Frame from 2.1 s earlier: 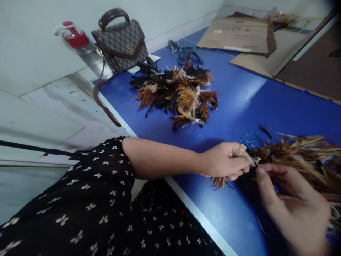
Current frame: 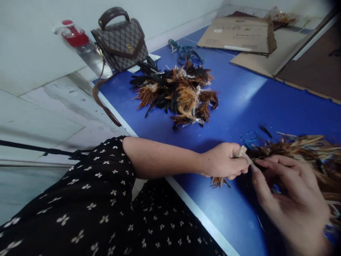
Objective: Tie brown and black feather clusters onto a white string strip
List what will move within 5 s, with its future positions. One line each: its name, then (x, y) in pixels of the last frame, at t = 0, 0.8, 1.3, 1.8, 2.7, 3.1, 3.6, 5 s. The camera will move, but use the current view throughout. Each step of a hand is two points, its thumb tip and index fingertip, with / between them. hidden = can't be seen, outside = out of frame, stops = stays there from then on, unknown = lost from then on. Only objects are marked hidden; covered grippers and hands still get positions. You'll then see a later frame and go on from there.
small brown feather cluster: (232, 164) (234, 164) (237, 168) (239, 170) (240, 167) (238, 162) (237, 175) (240, 160)
left hand: (249, 164)/(246, 166) (251, 167)/(246, 167) (250, 177)/(244, 168) (274, 154)/(252, 163) (254, 162)/(250, 165) (251, 165)/(242, 162) (254, 171)/(251, 173) (255, 167)/(244, 163)

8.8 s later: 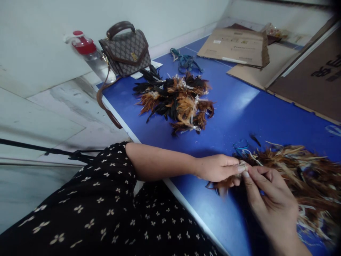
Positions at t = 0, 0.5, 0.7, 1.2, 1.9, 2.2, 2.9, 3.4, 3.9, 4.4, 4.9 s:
small brown feather cluster: (229, 181) (226, 181) (221, 181) (230, 192) (229, 173) (248, 180) (256, 201) (258, 215) (269, 227) (263, 220) (257, 208)
short white string: hidden hidden outside outside outside outside (271, 207) (263, 211) (266, 218) (254, 208) (250, 202)
left hand: (249, 170)/(243, 178) (245, 172)/(238, 181) (251, 177)/(233, 182) (257, 192)/(236, 190) (251, 169)/(239, 176) (279, 176)/(271, 184) (284, 210)/(269, 214) (281, 221)/(272, 230) (285, 240)/(267, 238) (306, 227)/(283, 221) (295, 208)/(271, 206)
right hand: (243, 176)/(240, 165) (244, 177)/(243, 162) (246, 179)/(241, 163) (260, 185)/(250, 189) unknown

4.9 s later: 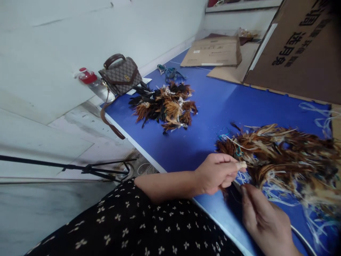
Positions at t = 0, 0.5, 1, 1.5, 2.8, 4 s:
small brown feather cluster: (230, 175) (234, 188) (238, 184) (263, 192) (298, 185) (290, 195)
short white string: (238, 180) (245, 193) (248, 191) (281, 197) (333, 185) outside
left hand: (252, 167)/(242, 172) (244, 189)/(240, 194) (245, 186)/(244, 193) (261, 193)/(267, 200) (305, 179)/(302, 185) (306, 183)/(321, 193)
right hand: (242, 195)/(237, 190) (248, 191)/(248, 199) (254, 195)/(251, 199) (277, 202)/(273, 203) (312, 191)/(306, 195) (313, 187)/(305, 182)

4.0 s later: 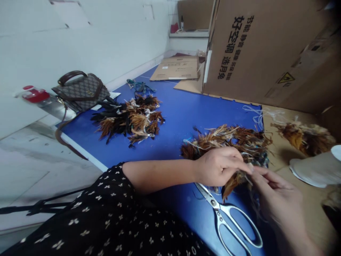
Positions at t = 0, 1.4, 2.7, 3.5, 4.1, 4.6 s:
small brown feather cluster: (234, 181) (235, 189) (237, 210) (250, 200) (241, 195) (228, 182)
short white string: (250, 171) (247, 175) (247, 186) (249, 175) (244, 175) (241, 174)
left hand: (239, 168)/(250, 174) (244, 174)/(244, 178) (254, 198)/(243, 189) (254, 183)/(245, 178) (247, 180)/(239, 173) (241, 174)/(238, 172)
right hand: (246, 170)/(247, 168) (239, 176)/(242, 174) (250, 182)/(247, 183) (257, 179)/(255, 185) (248, 175)/(244, 164) (243, 176)/(244, 169)

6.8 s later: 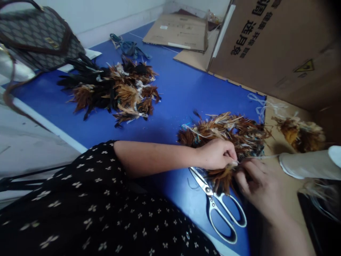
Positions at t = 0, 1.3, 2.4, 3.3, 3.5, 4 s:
short white string: (235, 164) (235, 166) (236, 164) (238, 170) stops
left hand: (235, 164)/(232, 161) (235, 165)/(236, 164) (235, 165)/(231, 163) (238, 170)/(237, 176) (237, 171)/(235, 176) (232, 170)/(237, 177)
right hand: (236, 169)/(239, 173) (240, 170)/(239, 169) (244, 173)/(240, 165) (239, 172)/(239, 162) (239, 174)/(238, 166) (242, 176)/(241, 172)

